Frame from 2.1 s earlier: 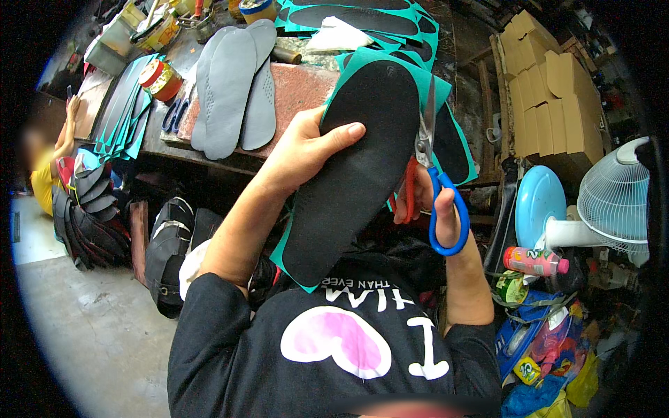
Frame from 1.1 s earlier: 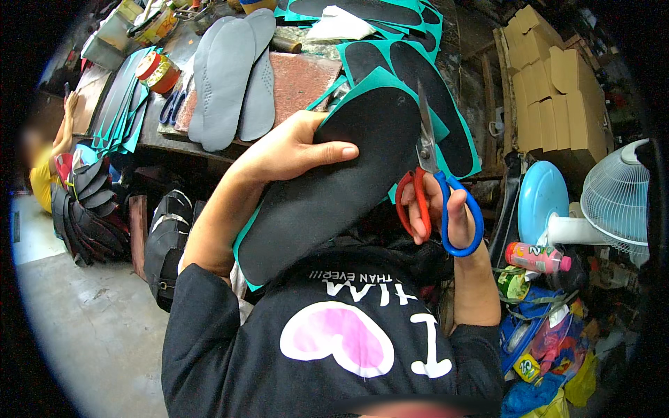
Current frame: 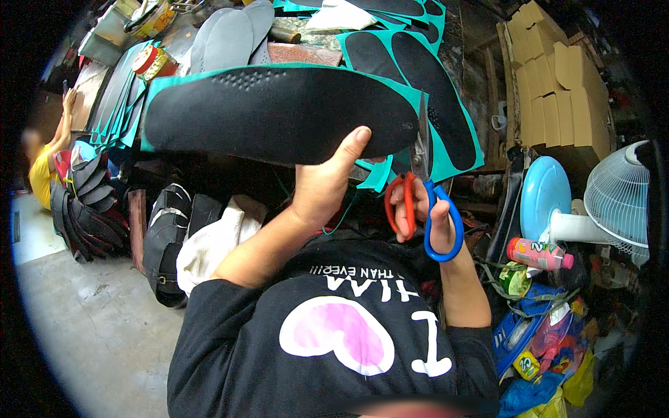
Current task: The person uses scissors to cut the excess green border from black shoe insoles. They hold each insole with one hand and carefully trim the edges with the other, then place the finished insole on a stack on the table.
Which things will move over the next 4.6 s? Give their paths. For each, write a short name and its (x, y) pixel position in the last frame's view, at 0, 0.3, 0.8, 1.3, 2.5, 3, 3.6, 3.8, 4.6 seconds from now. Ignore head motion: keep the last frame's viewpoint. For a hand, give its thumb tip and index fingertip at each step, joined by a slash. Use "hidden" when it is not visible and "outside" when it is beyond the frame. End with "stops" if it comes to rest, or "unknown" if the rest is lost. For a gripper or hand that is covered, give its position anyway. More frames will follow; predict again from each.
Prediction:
scissors with red and blue handles: (420, 172) (416, 179) (412, 185) (413, 188) (429, 177) (432, 175) (424, 176) (429, 168) (423, 170)
black insole with green border: (282, 113) (286, 98) (297, 91) (324, 101) (366, 125) (367, 131) (367, 138) (373, 146) (367, 143)
left hand: (361, 128)/(356, 112) (348, 129)/(342, 110) (352, 142)/(345, 114) (356, 155)/(354, 123) (376, 130)/(349, 83) unknown
right hand: (452, 209)/(396, 203) (453, 214)/(401, 217) (449, 215)/(397, 223) (447, 218)/(402, 227) (454, 207)/(398, 186) (461, 204)/(402, 179) (447, 203)/(392, 192) (449, 200)/(394, 183) (447, 196)/(394, 192)

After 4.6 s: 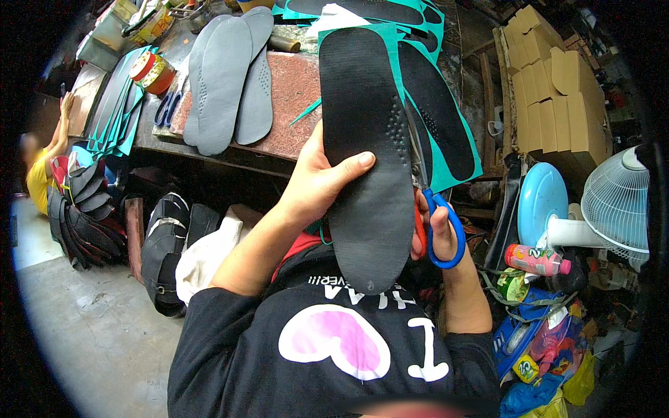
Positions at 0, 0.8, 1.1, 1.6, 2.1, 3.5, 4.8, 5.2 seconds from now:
scissors with red and blue handles: (423, 183) (444, 159) (441, 149) (455, 136) (446, 148) (414, 179) (414, 179) (419, 187)
black insole with green border: (368, 157) (397, 170) (392, 151) (385, 158) (351, 176) (290, 119) (286, 143) (275, 119)
left hand: (376, 161)/(361, 114) (401, 112)/(393, 87) (389, 73)/(397, 73) (408, 78)/(408, 84) (393, 116)/(386, 114) (345, 124)/(351, 110) (363, 142)/(367, 130) (359, 143)/(355, 133)
right hand: (447, 210)/(394, 204) (473, 189)/(405, 154) (462, 182)/(412, 146) (495, 173)/(402, 155) (492, 185)/(416, 185) (441, 215)/(396, 209) (444, 219)/(396, 215) (455, 220)/(409, 226)

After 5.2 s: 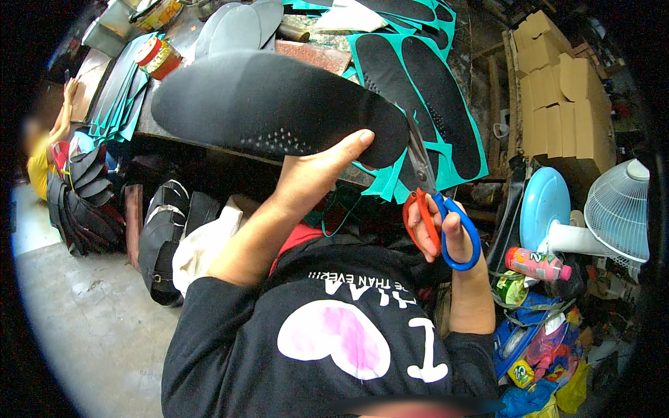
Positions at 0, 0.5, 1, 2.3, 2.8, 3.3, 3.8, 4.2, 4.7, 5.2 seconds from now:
scissors with red and blue handles: (425, 183) (424, 195) (413, 183) (510, 175) (503, 135) (551, 201) (438, 200) (423, 190) (424, 190) (425, 185)
black insole with green border: (282, 104) (302, 82) (297, 75) (221, 56) (215, 54) stops
black insole with green border: (391, 86) (391, 86) (391, 86) (391, 86) (391, 86) (411, 157) (352, 66) (334, 66) (355, 90) (364, 105)
black insole with green border: (444, 104) (444, 104) (444, 104) (444, 104) (444, 104) (471, 155) (409, 64) (423, 59) (434, 81) (433, 90)
green border offcut: (437, 155) (437, 155) (437, 155) (437, 155) (437, 155) (412, 177) (348, 119) (352, 125) (359, 148) (360, 162)
left hand: (366, 135)/(363, 125) (364, 142)/(358, 111) (351, 139)/(346, 108) (231, 95)/(236, 78) (349, 129)/(343, 113) (388, 140)/(400, 149) (342, 79)/(337, 45) (316, 78)/(304, 57) (346, 100)/(333, 73) (355, 116)/(348, 90)
right hand: (462, 218)/(413, 223) (455, 225)/(415, 233) (447, 226)/(394, 214) (513, 193)/(486, 190) (480, 151)/(497, 156) (502, 221)/(517, 204) (436, 229)/(429, 220) (450, 233)/(407, 213) (456, 219)/(404, 224) (456, 213)/(401, 215)

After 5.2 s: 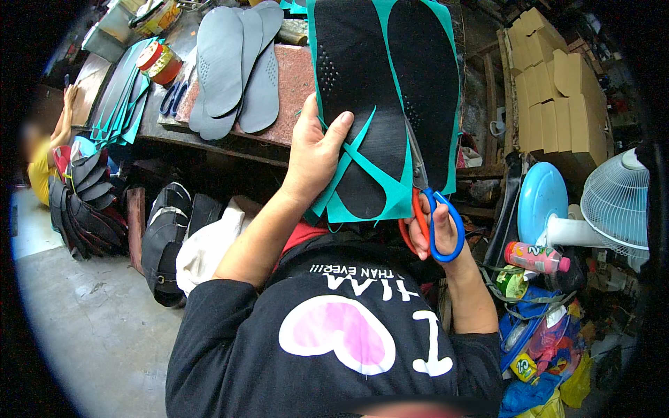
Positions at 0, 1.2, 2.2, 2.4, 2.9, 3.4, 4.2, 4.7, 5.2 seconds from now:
scissors with red and blue handles: (421, 180) (418, 116) (513, 80) (571, 118) (481, 154) (444, 170) (412, 197) stops
black insole with green border: (361, 104) (374, 127) (404, 154) (453, 102) (328, 114) (331, 85) (331, 90) (335, 98) (348, 111)
black insole with green border: (425, 89) (423, 78) (412, 114) stops
green border offcut: (359, 159) (369, 178) (331, 198) (309, 236) hidden hidden hidden hidden hidden
left hand: (353, 115)/(345, 90) (368, 139)/(360, 108) (328, 220)/(355, 189) (308, 237)/(316, 202) (353, 142)/(351, 131) (362, 142)/(359, 120) (369, 146)/(362, 121) (374, 157)/(366, 131) (363, 151)/(354, 111)
right hand: (452, 206)/(399, 211) (438, 116)/(392, 123) (484, 114)/(478, 87) (536, 121)/(528, 104) (433, 181)/(444, 154) (408, 201)/(418, 186) (445, 235)/(393, 231) (445, 233)/(397, 233) (440, 223)/(394, 227)

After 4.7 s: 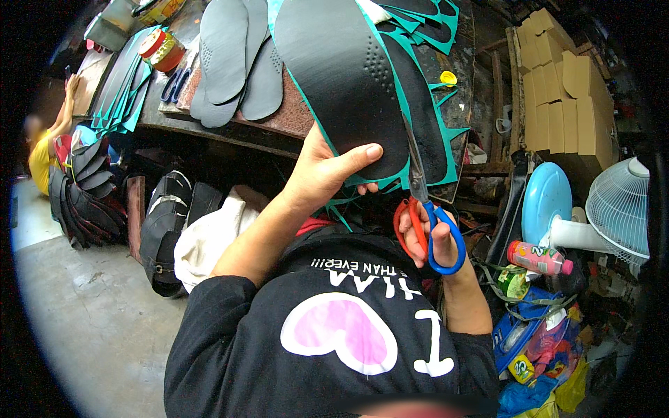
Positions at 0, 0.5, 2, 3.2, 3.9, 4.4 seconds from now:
scissors with red and blue handles: (419, 191) (422, 188) (414, 179) (441, 134) (437, 138) (440, 157)
black insole with green border: (341, 86) (354, 100) (357, 132) (378, 145) (341, 162) (322, 168)
left hand: (380, 147)/(373, 121) (369, 141)/(360, 100) (349, 114)/(341, 83) (375, 101)/(370, 87) (363, 122)/(367, 100) (339, 142)/(350, 119)
right hand: (451, 229)/(401, 227) (446, 218)/(398, 221) (440, 206)/(405, 207) (471, 152)/(406, 141) (474, 169)/(408, 178) (478, 183)/(423, 198)

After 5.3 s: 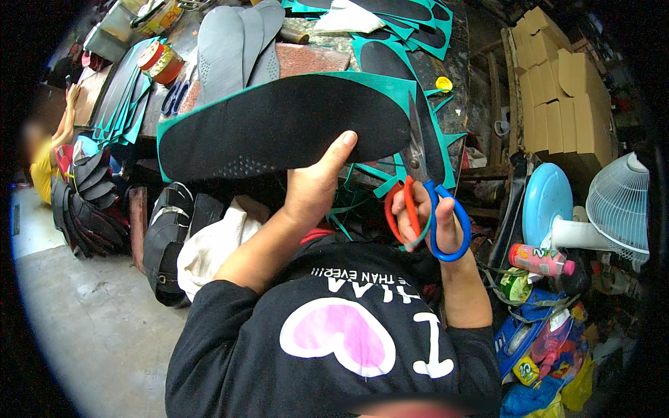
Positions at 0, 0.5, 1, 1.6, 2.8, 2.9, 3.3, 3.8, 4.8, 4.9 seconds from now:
scissors with red and blue handles: (418, 172) (417, 183) (415, 189) (415, 188) (409, 189) (408, 184) (405, 185) (404, 176) (427, 145) (425, 142)
black insole with green border: (284, 123) (278, 98) (290, 97) (327, 116) (331, 119) (338, 121) (347, 131) (346, 134) (370, 159) (368, 143)
left hand: (350, 137)/(346, 124) (348, 139)/(341, 117) (350, 152)/(348, 128) (360, 184)/(364, 159) (350, 190)/(361, 171) (347, 198)/(360, 172) (343, 211)/(357, 185) (353, 124)/(335, 87) (384, 149)/(374, 105) (372, 128)/(369, 97)
right hand: (457, 205)/(395, 207) (452, 217)/(403, 224) (449, 221)/(403, 229) (451, 215)/(401, 216) (433, 220)/(394, 221) (433, 217)/(393, 215) (433, 216)/(394, 216) (430, 204)/(393, 211) (453, 175)/(391, 168) (451, 177)/(396, 182)

